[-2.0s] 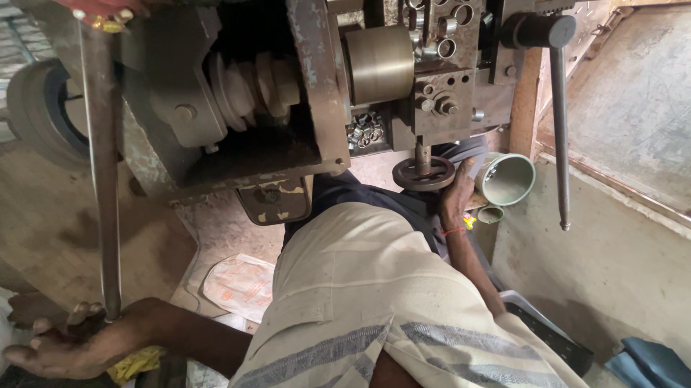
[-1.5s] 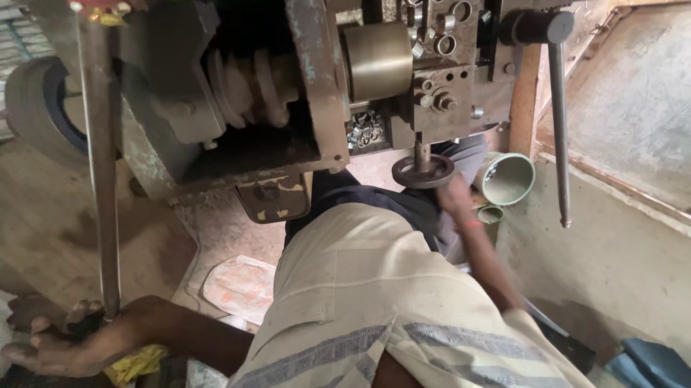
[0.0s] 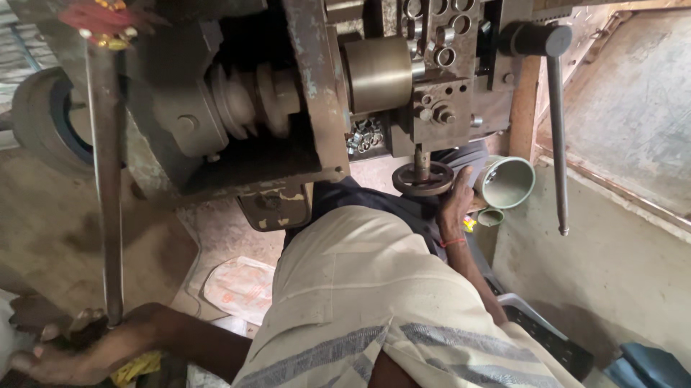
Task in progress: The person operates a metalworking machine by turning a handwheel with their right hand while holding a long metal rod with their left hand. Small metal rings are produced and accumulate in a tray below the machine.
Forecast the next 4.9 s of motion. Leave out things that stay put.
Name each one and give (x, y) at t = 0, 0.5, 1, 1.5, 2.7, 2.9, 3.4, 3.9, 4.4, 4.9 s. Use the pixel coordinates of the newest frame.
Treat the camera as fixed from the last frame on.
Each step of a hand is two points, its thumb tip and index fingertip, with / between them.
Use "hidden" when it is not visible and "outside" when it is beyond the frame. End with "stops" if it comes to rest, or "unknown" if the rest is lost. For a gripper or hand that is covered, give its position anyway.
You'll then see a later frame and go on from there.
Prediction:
left hand: (68, 373)/(19, 357) (81, 344)/(35, 362) (63, 351)/(21, 347) (79, 349)/(25, 362) (77, 356)/(23, 359) (94, 324)/(42, 359) (93, 320)/(41, 358) (93, 354)/(29, 356) (88, 349)/(28, 353) (77, 364)/(23, 354)
right hand: (469, 170)/(439, 183) (441, 183)/(424, 196) (408, 209)/(404, 203) (403, 202)/(402, 205) (467, 172)/(441, 191) (399, 191)/(400, 190) (407, 194)/(398, 184) (436, 191)/(428, 186) (467, 174)/(439, 182) (467, 171)/(443, 192)

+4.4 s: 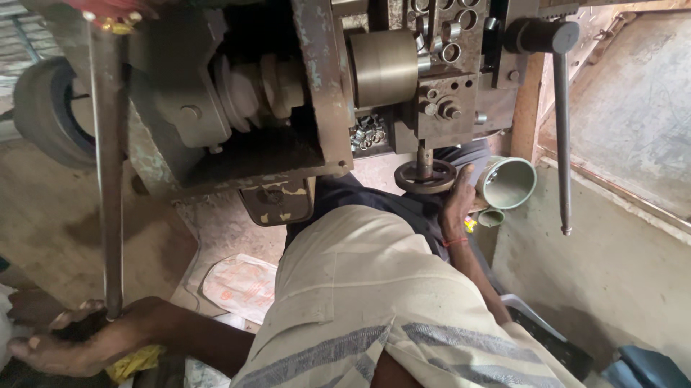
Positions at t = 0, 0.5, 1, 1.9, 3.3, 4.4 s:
left hand: (86, 337)/(26, 340) (75, 353)/(21, 342) (98, 329)/(25, 351) (52, 358)/(13, 341) (77, 355)/(19, 342) (53, 338)/(15, 350)
right hand: (471, 167)/(442, 175) (471, 164)/(446, 186) (443, 192)/(440, 179) (409, 182)/(406, 182) (439, 192)/(432, 185) (452, 173)/(434, 192)

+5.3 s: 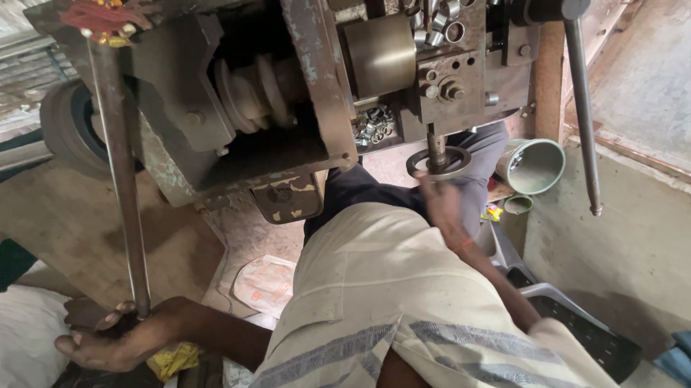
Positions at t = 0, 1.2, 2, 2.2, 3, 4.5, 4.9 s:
long steel lever rod: (123, 180) (126, 183) (126, 182) (123, 183) (139, 179) (168, 205) (171, 196)
dark metal handwheel: (438, 163) (436, 165) (437, 165) (435, 166) (437, 167) (436, 177) (439, 168)
left hand: (97, 357)/(64, 334) (107, 335)/(65, 339) (104, 339)/(61, 337) (111, 335)/(71, 341) (97, 335)/(72, 324) (217, 287)/(171, 257) (220, 280)/(171, 249)
right hand: (423, 177)/(424, 195) (424, 173)/(418, 167) (491, 149)/(458, 162) (490, 146)/(458, 167) (412, 177)/(411, 176) (415, 146)/(438, 116) (408, 148)/(424, 139)

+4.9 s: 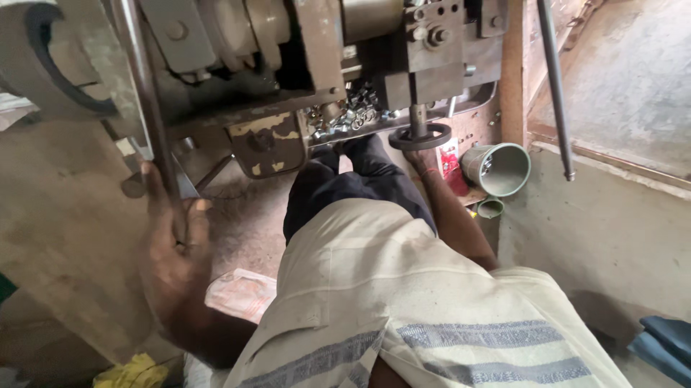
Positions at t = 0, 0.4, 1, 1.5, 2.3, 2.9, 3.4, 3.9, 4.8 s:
long steel lever rod: (149, 102) (142, 70) (138, 64) (145, 49) (151, 72) (159, 83) (168, 89) (171, 97) (173, 103)
small shiny metal ring: (469, 70) (469, 70) (469, 70) (460, 59) hidden hidden hidden hidden hidden
left hand: (198, 210)/(143, 168) (209, 198)/(181, 182) (219, 188)/(147, 146) (232, 174)/(204, 164) (212, 164)/(182, 153) (214, 173)/(177, 142) (217, 169)/(184, 145) (219, 169)/(185, 149) (221, 164)/(190, 147)
right hand: (387, 131)/(402, 124) (387, 140)/(401, 126) (452, 119)/(466, 124) (467, 65)/(463, 56) outside outside outside outside outside

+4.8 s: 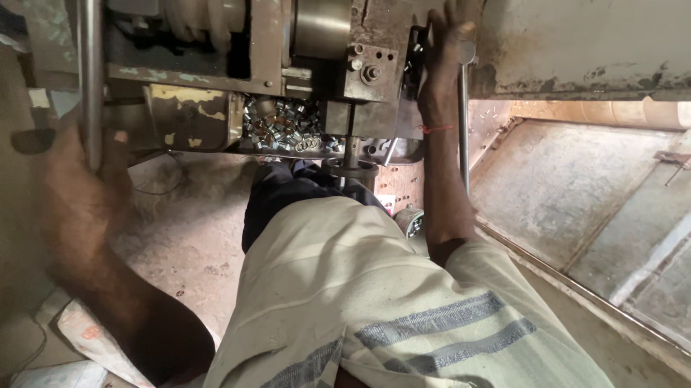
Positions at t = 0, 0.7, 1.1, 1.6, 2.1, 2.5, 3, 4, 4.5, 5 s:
long steel lever rod: (91, 65) (94, 64) (97, 61) (101, 55) (88, 41) (88, 22) (91, 38) (78, 51) (111, 59) (127, 64)
left hand: (124, 138)/(95, 115) (128, 138)/(95, 118) (127, 139)/(101, 123) (129, 140)/(109, 132) (125, 141)/(90, 128) (123, 138)/(105, 118) (122, 142)/(104, 121) (113, 141)/(98, 117) (132, 137)/(119, 121) (138, 130)/(110, 97)
right hand: (468, 33)/(451, 5) (398, 69)/(410, 52) (491, 26)/(482, 18) (476, 15)/(469, 9) (497, 53)/(481, 42) (472, 85)/(474, 76) (403, 112)/(420, 103) (439, 90)/(436, 78) (409, 115)/(415, 111) (411, 64)/(413, 63)

